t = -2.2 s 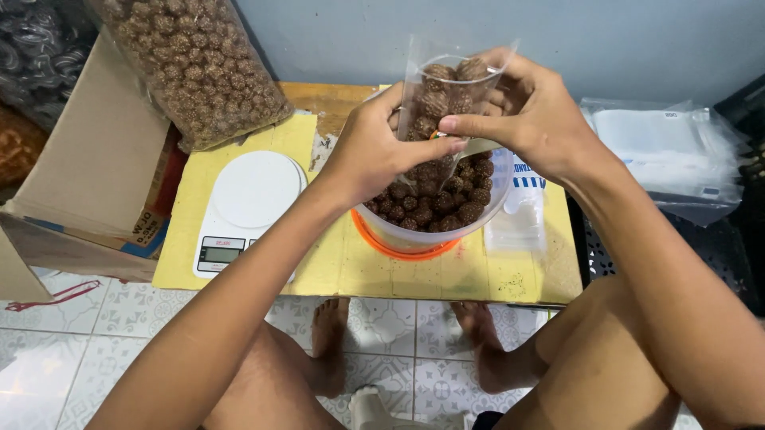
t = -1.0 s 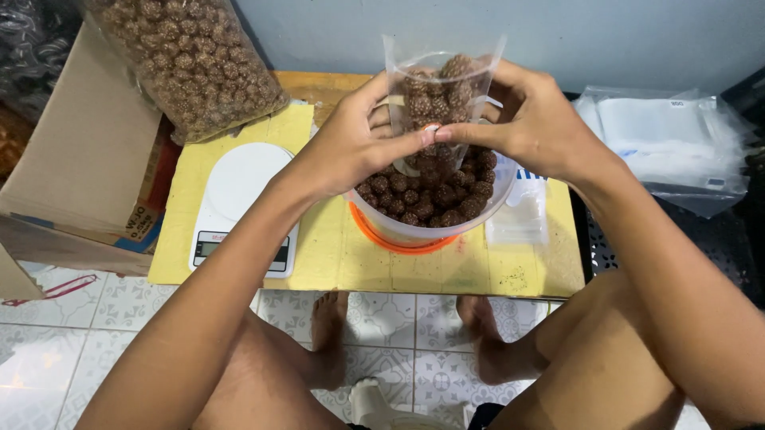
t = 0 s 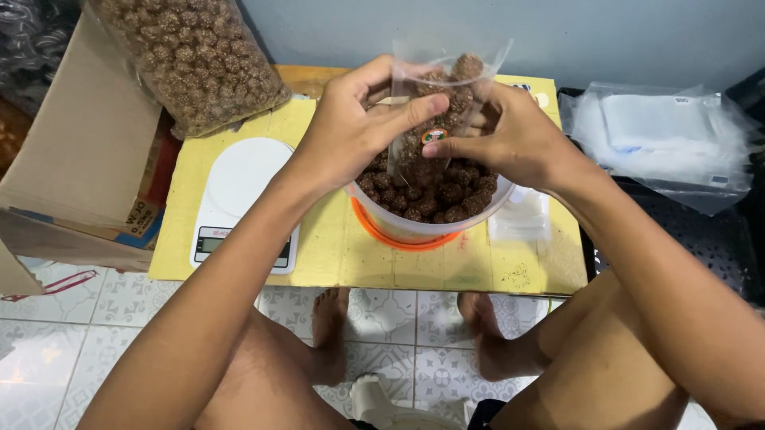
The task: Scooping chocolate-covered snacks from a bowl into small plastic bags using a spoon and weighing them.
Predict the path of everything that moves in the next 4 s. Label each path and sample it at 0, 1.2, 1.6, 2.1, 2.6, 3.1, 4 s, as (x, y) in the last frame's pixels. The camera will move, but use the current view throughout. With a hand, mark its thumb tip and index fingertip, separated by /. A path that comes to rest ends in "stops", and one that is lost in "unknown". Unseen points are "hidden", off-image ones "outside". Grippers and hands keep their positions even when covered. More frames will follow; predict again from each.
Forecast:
left hand: (439, 111)/(435, 82) (416, 85)/(444, 56) (413, 93)/(426, 57) (417, 98)/(428, 70) (423, 98)/(426, 79) (453, 121)/(451, 57) (427, 116)/(436, 57)
right hand: (435, 155)/(438, 122) (482, 99)/(482, 67) (489, 100)/(494, 47) (496, 95)/(487, 41) (482, 130)/(472, 42) (469, 108)/(470, 68) (495, 91)/(496, 73)

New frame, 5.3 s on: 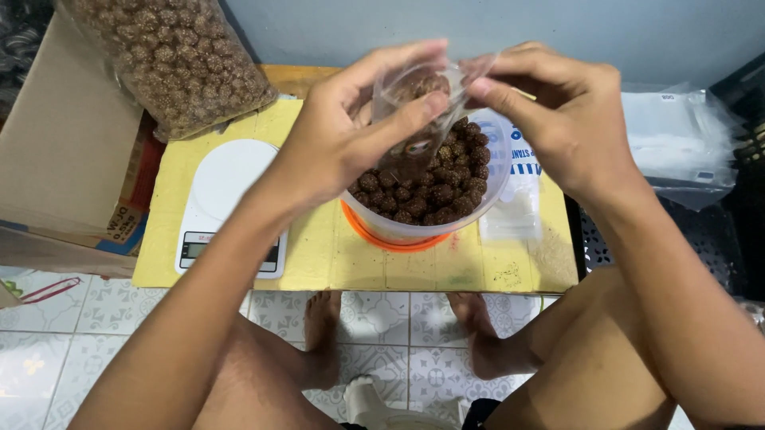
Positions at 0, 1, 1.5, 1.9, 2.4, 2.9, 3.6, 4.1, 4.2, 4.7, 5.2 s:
small clear snack pouch with round sticker: (417, 123) (328, 184) (341, 192) (338, 195) (332, 192) (323, 132) (330, 124) (331, 116) (343, 116) (401, 101) (400, 110)
cream plastic spoon: (387, 134) (387, 134) (387, 134) (423, 135) (444, 122) (441, 119) (432, 122) (433, 124) (444, 117) outside outside
round chocolate snack ball: hidden hidden hidden hidden hidden hidden hidden (404, 142) (412, 133) outside outside
left hand: (437, 110)/(441, 42) (366, 160)/(376, 116) (380, 157)/(375, 161) (383, 168)/(371, 173) (378, 165)/(377, 158) (301, 55)/(320, 45) (311, 62)/(324, 42) (304, 53)/(320, 24) (310, 47)/(327, 5) (363, 18)/(419, 2) (368, 15)/(433, 9)
right hand: (477, 94)/(470, 72) (430, 175)/(427, 161) (432, 156)/(427, 161) (446, 131)/(437, 112) (481, 101)/(465, 92) (464, 110)/(453, 89) (459, 112)/(449, 102) (460, 113)/(455, 103) (470, 107)/(464, 96) outside outside

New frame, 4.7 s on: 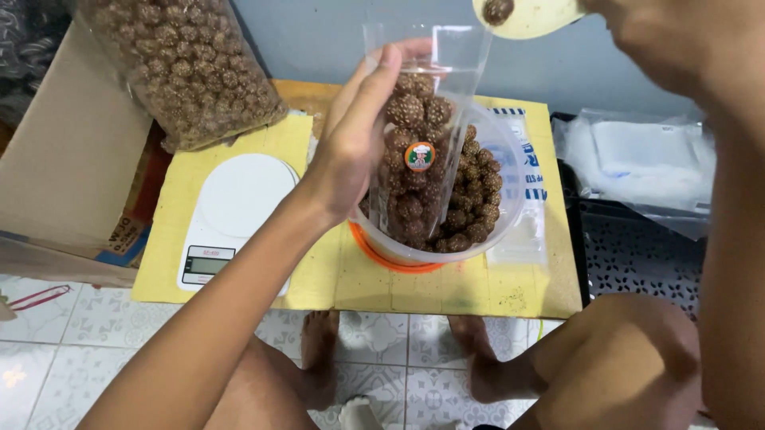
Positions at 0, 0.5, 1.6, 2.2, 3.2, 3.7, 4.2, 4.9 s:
small clear snack pouch with round sticker: (420, 137) (418, 145) (423, 146) (430, 144) (438, 159) (445, 138) (439, 160) (445, 169)
cream plastic spoon: (544, 12) (509, 10) (482, 148) stops
round chocolate snack ball: (497, 10) (456, 30) hidden hidden hidden hidden hidden hidden
left hand: (390, 64)/(439, 47) (395, 62)/(451, 53) (420, 81)/(438, 39) (436, 117)/(437, 61) (446, 127)/(440, 109) (428, 93)/(453, 41) (444, 126)/(448, 98) (459, 148)/(449, 92)
right hand: (615, 2)/(596, 6) outside (483, 79)/(471, 51) (499, 97)/(497, 91) (490, 124)/(487, 114) (506, 96)/(490, 76) (482, 135)/(475, 103) (479, 141)/(482, 135)

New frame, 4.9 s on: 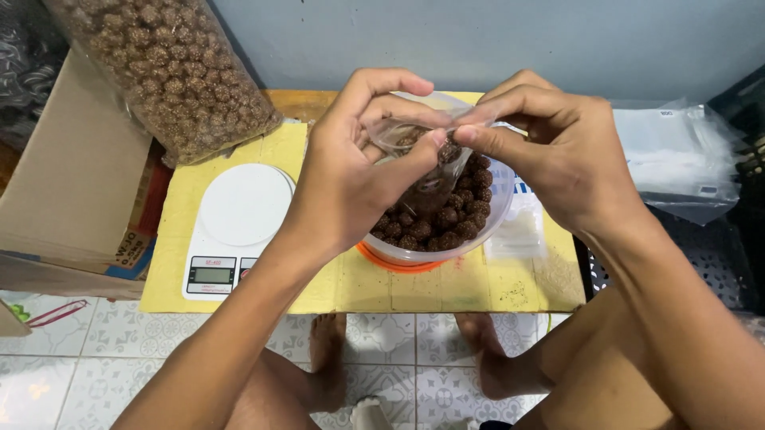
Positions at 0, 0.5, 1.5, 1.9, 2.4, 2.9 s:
small clear snack pouch with round sticker: (430, 170) (434, 170) (437, 172) (437, 172) (433, 168) (446, 173)
left hand: (441, 149)/(427, 92) (444, 157)/(436, 100) (447, 170)/(443, 106) (444, 146)/(437, 99) (415, 156)/(430, 111) (449, 148)/(448, 105)
right hand: (465, 139)/(467, 132) (475, 146)/(465, 135) (477, 151)/(469, 139) (473, 148)/(470, 140) (466, 146)/(469, 138) (480, 150)/(482, 139)

